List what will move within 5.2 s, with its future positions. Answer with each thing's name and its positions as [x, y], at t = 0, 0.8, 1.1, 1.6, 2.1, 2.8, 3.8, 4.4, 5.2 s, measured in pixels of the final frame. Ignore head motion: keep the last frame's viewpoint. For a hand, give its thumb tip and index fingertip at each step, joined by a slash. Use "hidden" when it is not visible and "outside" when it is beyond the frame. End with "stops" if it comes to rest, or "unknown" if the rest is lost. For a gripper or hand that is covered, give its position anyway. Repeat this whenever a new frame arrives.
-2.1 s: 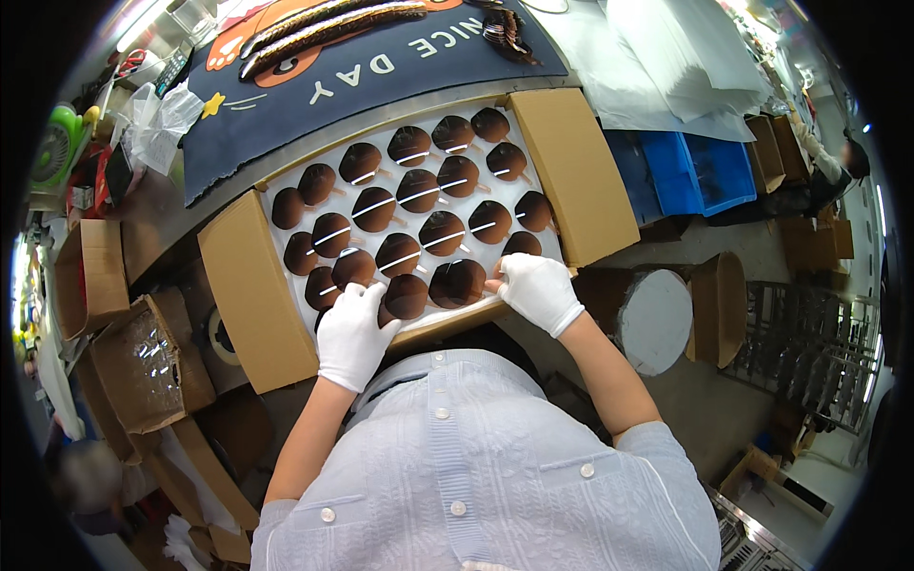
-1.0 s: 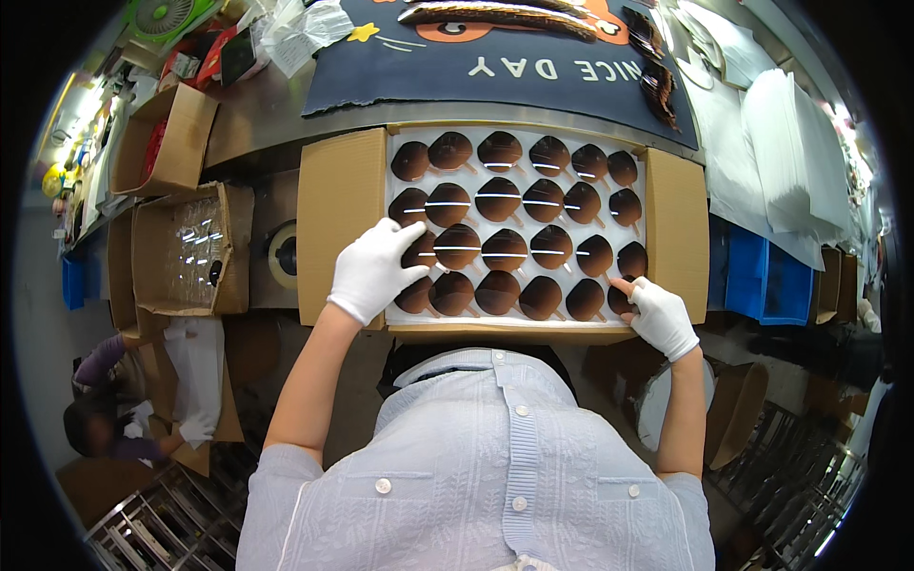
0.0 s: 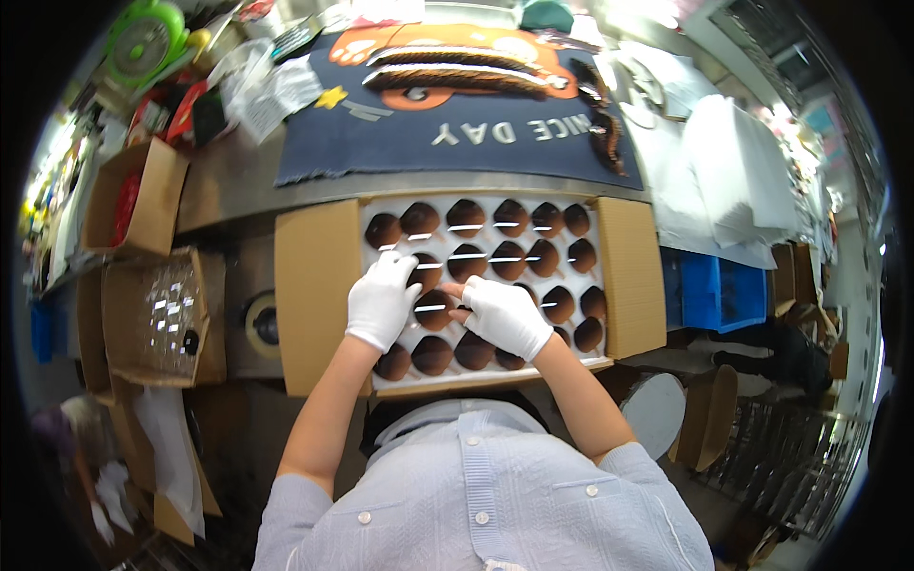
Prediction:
white foam sheet: hidden [761, 168] [677, 251] [489, 290] stops
stack of brown lenses: [457, 79] [457, 79] [457, 79] [457, 79] [457, 79] [457, 79] [393, 141] [414, 279] [413, 296]
left hand: [414, 288]/[414, 263] [421, 310]/[417, 291] [545, 282]/[528, 245] [381, 300]/[357, 267] [453, 281]/[425, 244] [433, 137]/[407, 100] [402, 151]/[360, 136] [408, 273]/[411, 249] [408, 281]/[405, 253]
right hand: [455, 316]/[449, 291] [719, 183]/[717, 186] [556, 286]/[544, 274] [549, 274]/[548, 258] [547, 258]/[542, 248] [554, 111]/[559, 95] [418, 109]/[418, 118] [447, 291]/[450, 284] [584, 235]/[593, 235]

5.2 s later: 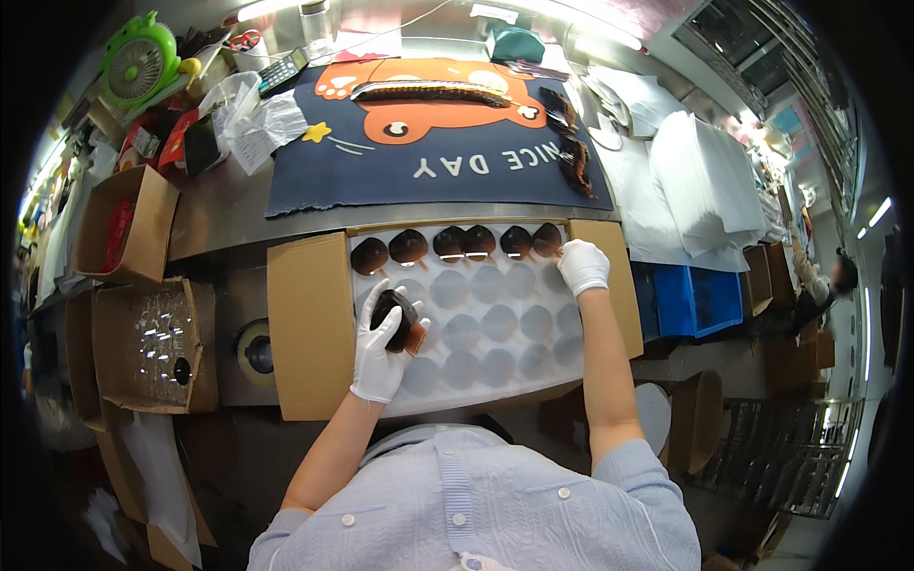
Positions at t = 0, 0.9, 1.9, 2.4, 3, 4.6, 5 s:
stack of brown lenses: [397, 323] [379, 374] [411, 321] [405, 334] [324, 333] [430, 362] [332, 350]
brown lens: hidden hidden [454, 288] [454, 288] [454, 288] [465, 286] [151, 377]
left hand: [392, 309]/[387, 283] [378, 356]/[380, 339] [427, 330]/[433, 296] [414, 323]/[409, 311] [298, 312]/[313, 298] [453, 373]/[439, 351] [348, 323]/[342, 326]
right hand: [554, 256]/[562, 256] [423, 308]/[436, 303] [505, 295]/[514, 291] [426, 359]/[426, 354] [424, 354]/[435, 351] [471, 292]/[488, 287] [375, 347]/[377, 338]

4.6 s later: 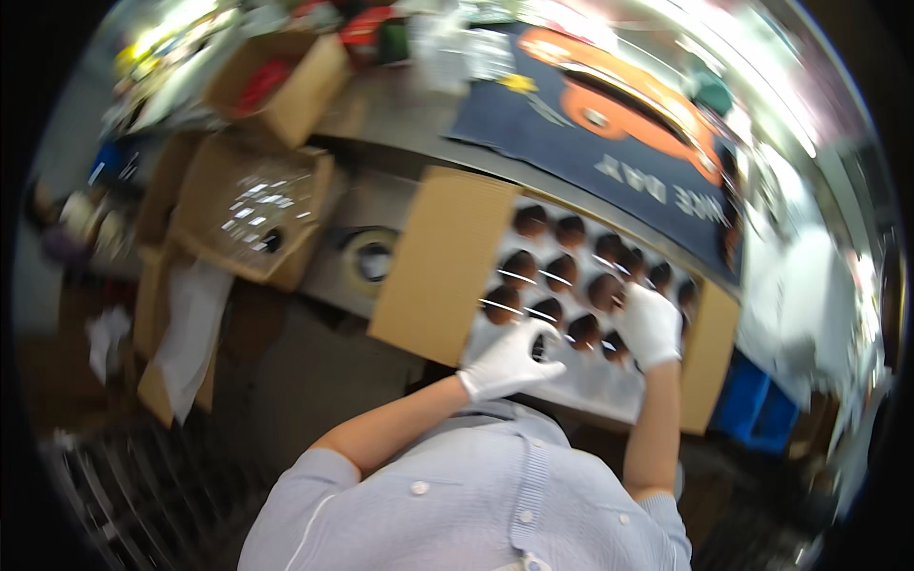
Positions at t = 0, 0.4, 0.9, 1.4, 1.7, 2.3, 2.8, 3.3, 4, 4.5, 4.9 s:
stack of brown lenses: [543, 347] [470, 290] [512, 322] [498, 355] [588, 377] hidden hidden hidden hidden hidden hidden
brown lens: [606, 293] [240, 231] stops
brown lens: hidden hidden hidden hidden hidden hidden hidden hidden hidden [718, 215] [576, 286]
left hand: [558, 367]/[552, 340] [490, 274]/[481, 273] [535, 320]/[526, 312] [481, 260]/[484, 240] [492, 351]/[507, 347] [566, 388]/[592, 359] [565, 391]/[584, 364] [559, 319]/[548, 265] [467, 318]/[444, 276] [455, 317]/[440, 284] [465, 318]/[453, 285]
right hand: [606, 301]/[621, 304] [510, 309]/[513, 301] [520, 360]/[520, 351] [509, 380]/[516, 376] [595, 398]/[603, 400] [614, 401]/[626, 377] [618, 403]/[624, 376] [632, 283]/[638, 283] [736, 233]/[739, 235] [738, 210]/[746, 209] [604, 305]/[611, 304]

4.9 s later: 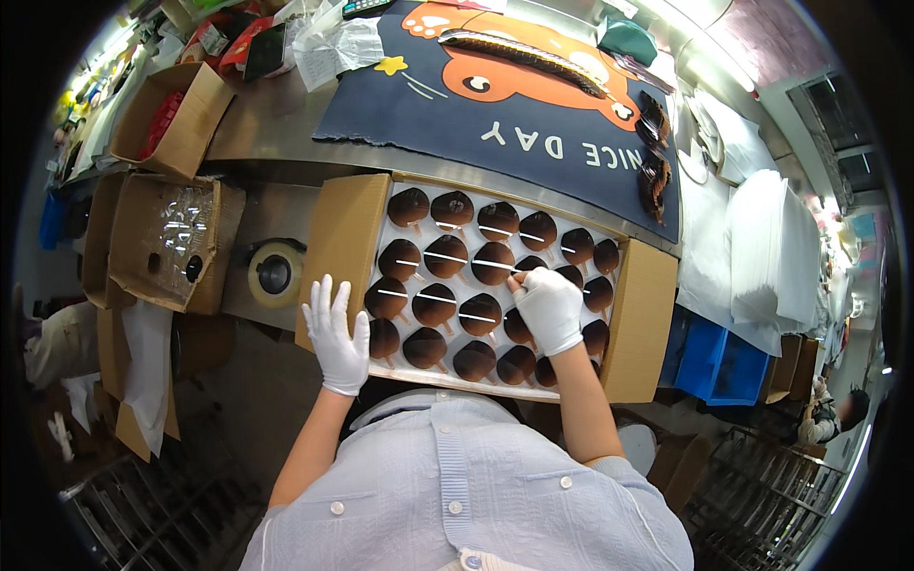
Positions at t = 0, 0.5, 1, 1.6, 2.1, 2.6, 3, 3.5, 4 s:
white foam sheet: hidden hidden [782, 258] [603, 313] [499, 296] [489, 295] stops
left hand: [362, 315]/[344, 284] [359, 310]/[345, 281] [345, 306]/[334, 282] [452, 288]/[436, 238] [388, 260]/[375, 219] [379, 254]/[356, 220] [468, 303]/[458, 253] [426, 325]/[424, 279] [474, 182]/[476, 129]
right hand: [510, 282]/[519, 280] [594, 251]/[598, 254] [768, 270]/[773, 272] [494, 310]/[493, 306] [572, 275]/[576, 259] [574, 266]/[572, 256] [559, 286]/[569, 264] [560, 316]/[585, 284] [594, 167]/[608, 143]

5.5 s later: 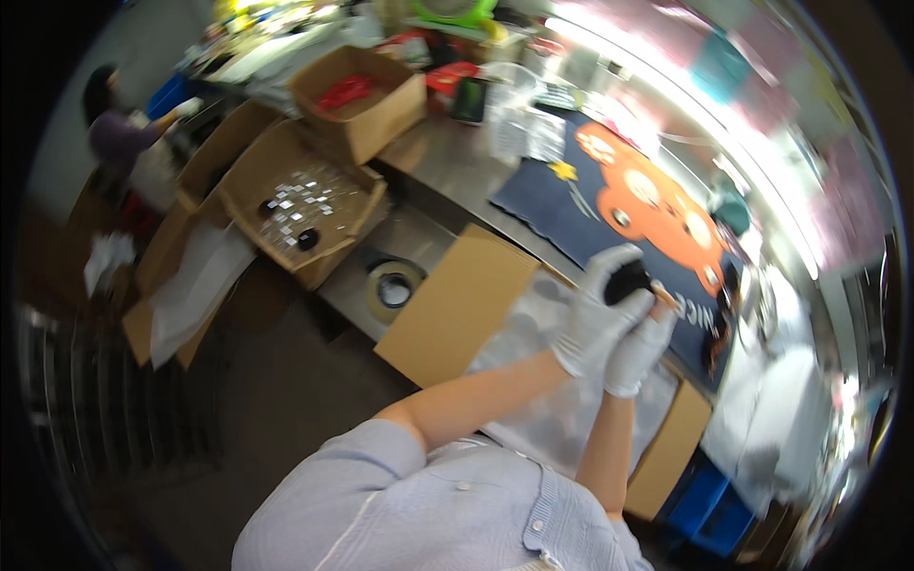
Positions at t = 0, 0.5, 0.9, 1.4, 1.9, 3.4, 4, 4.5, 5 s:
stack of brown lenses: [628, 281] [538, 347] [515, 363] [532, 333] [538, 366] [514, 372] [542, 384] [484, 322] [526, 362]
left hand: [638, 296]/[631, 253] [544, 344]/[551, 324] [524, 348]/[532, 334] [524, 301]/[535, 295] [540, 352]/[545, 329] [513, 346]/[526, 338] [549, 383]/[555, 369] [476, 292]/[488, 286] [529, 360]/[532, 336]
right hand: [666, 299]/[647, 289] [552, 367]/[555, 366] [578, 329]/[588, 337] [655, 405]/[660, 409] [601, 349]/[610, 352] [624, 420]/[634, 428] [532, 409]/[532, 406] [523, 388]/[534, 393] [612, 457]/[621, 463]

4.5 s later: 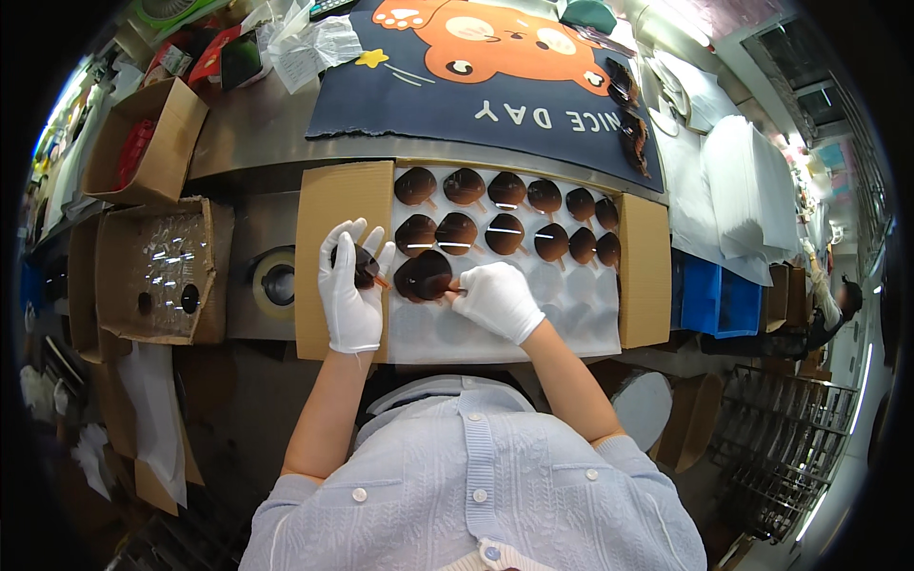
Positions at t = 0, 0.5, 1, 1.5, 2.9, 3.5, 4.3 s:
white foam sheet: hidden hidden hidden hidden hidden [763, 197] [511, 269]
stack of brown lenses: [360, 267] [423, 275] [458, 299] [433, 312] hidden hidden hidden
left hand: [337, 240]/[347, 224] [437, 267]/[426, 240] [476, 288]/[474, 289] [440, 292]/[443, 277] [491, 343]/[507, 310] [499, 336]/[504, 309] [409, 249]/[377, 206]
right hand: [453, 295]/[469, 291] [589, 302]/[602, 303] [474, 331]/[468, 321] [450, 342]/[450, 330] [616, 317]/[622, 299] [728, 197]/[726, 198] [566, 251]/[569, 231]

